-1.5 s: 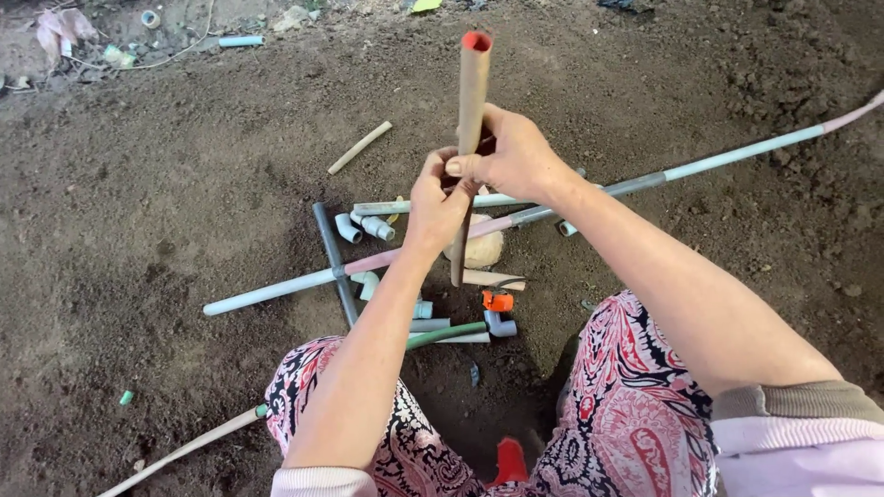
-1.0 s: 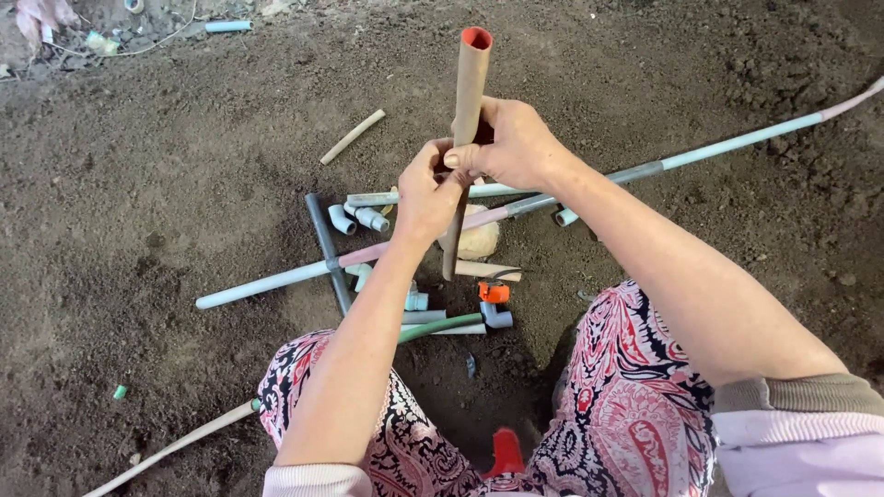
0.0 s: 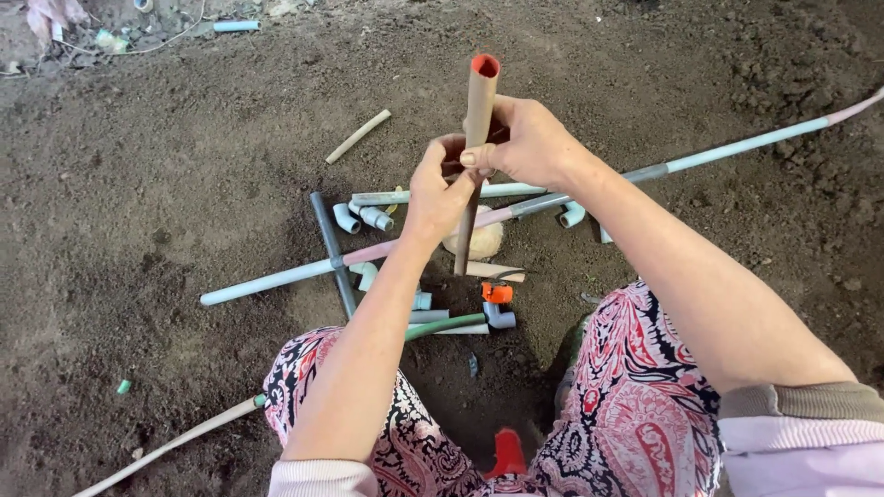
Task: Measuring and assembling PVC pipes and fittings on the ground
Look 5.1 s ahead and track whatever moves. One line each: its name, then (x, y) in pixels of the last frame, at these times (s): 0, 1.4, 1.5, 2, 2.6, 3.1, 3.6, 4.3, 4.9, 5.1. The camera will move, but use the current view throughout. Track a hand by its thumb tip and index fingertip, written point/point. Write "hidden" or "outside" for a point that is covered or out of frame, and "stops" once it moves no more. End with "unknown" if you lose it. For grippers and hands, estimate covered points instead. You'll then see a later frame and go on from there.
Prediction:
tan pipe with red interior: (474, 155) (473, 172) (473, 172) (471, 179) (474, 182) (470, 175) (484, 172) (492, 155) stops
left hand: (484, 168)/(469, 145) (475, 170)/(471, 156) (476, 172)/(471, 157) (476, 170)/(470, 140) (478, 166)/(476, 140) (496, 174)/(484, 142) (500, 184)/(495, 159) (506, 186)/(501, 164) (504, 181)/(501, 171) (501, 176)/(499, 155)
right hand: (467, 159)/(468, 142) (467, 161)/(474, 142) (467, 162)/(470, 138) (470, 162)/(469, 137) (464, 153)/(476, 141) (468, 136)/(483, 121) (456, 178)/(448, 147) (457, 150)/(452, 130) (477, 132)/(467, 114) (469, 162)/(461, 139)

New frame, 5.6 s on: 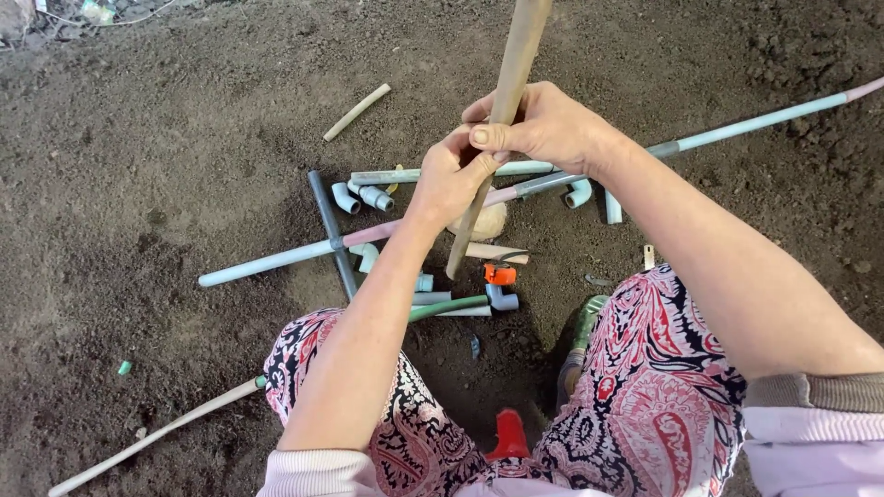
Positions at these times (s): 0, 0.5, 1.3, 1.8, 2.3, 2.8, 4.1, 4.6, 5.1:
tan pipe with red interior: (497, 131) (500, 131) (499, 128) (500, 125) (499, 126) (500, 125) (500, 123) (498, 123) (508, 116)
right hand: (471, 139)/(466, 126) (470, 142)/(469, 132) (466, 148)/(468, 133) (465, 149)/(468, 138) (465, 150)/(468, 135) (465, 150)/(468, 134) (475, 151)/(467, 124) (468, 138)/(463, 121) (484, 105)/(482, 95)

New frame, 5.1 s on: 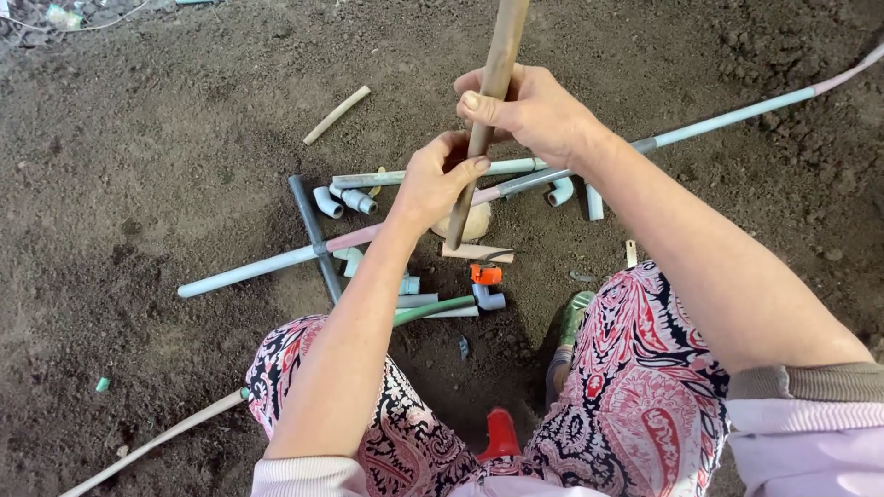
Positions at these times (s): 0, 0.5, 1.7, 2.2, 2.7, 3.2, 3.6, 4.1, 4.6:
tan pipe with red interior: (486, 116) (482, 114) (488, 109) (492, 106) (494, 100) (486, 104) (488, 103) (488, 95) (492, 93)
left hand: (487, 160)/(481, 142) (476, 150)/(473, 147) (486, 159)/(480, 151) (471, 156)/(475, 147) (487, 178)/(481, 155) (485, 158)/(482, 148) (469, 154)/(478, 139) (485, 180)/(485, 159) (487, 169)/(480, 148)
right hand: (462, 106)/(460, 95) (452, 140)/(449, 119) (461, 143)/(457, 126) (458, 135)/(460, 128) (463, 114)/(471, 112) (461, 143)/(458, 124) (457, 133)/(461, 124) (454, 126)/(465, 120) (462, 122)/(466, 108)

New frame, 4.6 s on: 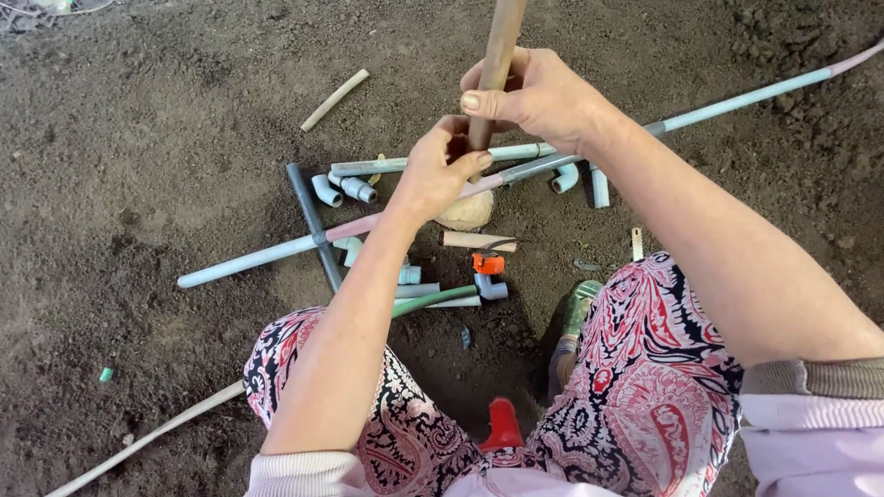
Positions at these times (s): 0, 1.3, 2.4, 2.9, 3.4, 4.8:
tan pipe with red interior: (493, 76) (487, 74) (492, 81) (502, 73) (475, 76) (460, 75)
left hand: (488, 156)/(480, 134) (481, 150)/(475, 131) (465, 148)/(476, 130) (480, 162)/(453, 110) (475, 133)/(465, 98) (444, 169)/(450, 170)
right hand: (461, 107)/(466, 93) (449, 125)/(448, 105) (457, 143)/(451, 118) (455, 148)/(457, 131) (441, 173)/(434, 147) (430, 166)/(431, 144)

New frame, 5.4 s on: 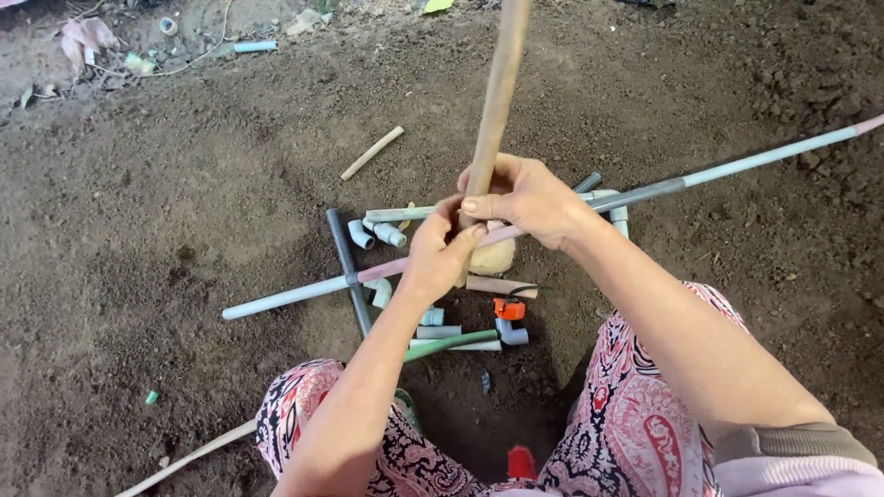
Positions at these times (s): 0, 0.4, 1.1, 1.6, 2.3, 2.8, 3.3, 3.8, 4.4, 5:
tan pipe with red interior: (486, 144) (496, 144) (503, 150) (498, 159) (495, 159) (496, 162) (497, 160) (488, 164) (496, 166) (488, 169)
left hand: (478, 226)/(474, 206) (477, 225)/(470, 208) (484, 220)/(472, 198) (479, 217)/(475, 194) (481, 215)/(476, 195) (483, 217)/(476, 197) (479, 213)/(477, 200) (491, 214)/(479, 193) stops
right hand: (458, 210)/(459, 181) (457, 216)/(458, 193) (468, 203)/(471, 172) (472, 209)/(479, 184) (468, 199)/(479, 168) (470, 205)/(481, 183) (469, 206)/(480, 186) (464, 206)/(477, 179) (464, 205)/(480, 192) (467, 206)/(479, 177)

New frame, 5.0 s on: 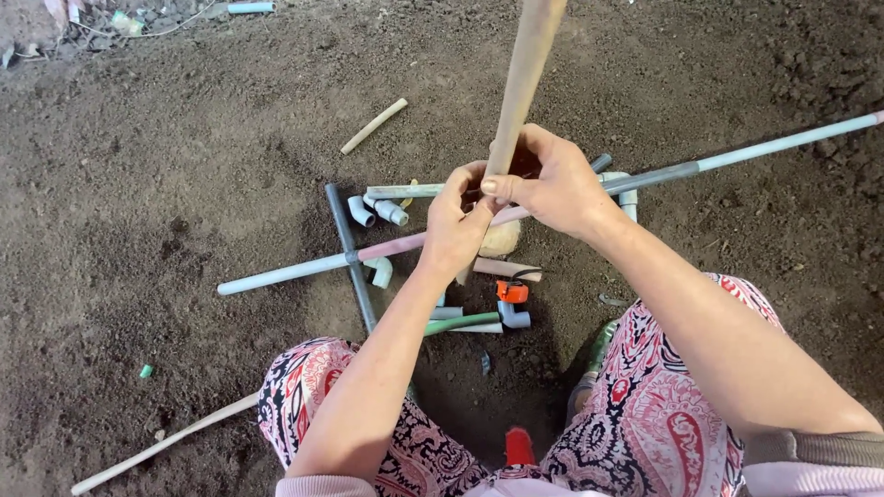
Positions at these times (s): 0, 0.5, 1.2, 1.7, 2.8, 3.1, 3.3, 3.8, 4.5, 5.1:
tan pipe with red interior: (504, 144) (510, 145) (511, 152) (503, 165) (497, 188) (499, 191) (499, 191) (507, 190) (505, 211) (523, 216)
left hand: (506, 187)/(494, 168) (507, 191)/(495, 170) (505, 192)/(495, 174) (502, 191)/(494, 168) (509, 191)/(496, 173) (516, 200)/(506, 183) (514, 199)/(503, 186) (519, 207)/(510, 185) (518, 226)/(499, 149) (526, 212)/(504, 148)
right hand: (482, 182)/(495, 152) (486, 186)/(496, 156) (484, 187)/(497, 155) (483, 193)/(495, 165) (491, 193)/(503, 158) (484, 198)/(493, 156) (480, 200)/(490, 166) (480, 205)/(491, 159) (474, 198)/(477, 179) (482, 167)/(501, 186)

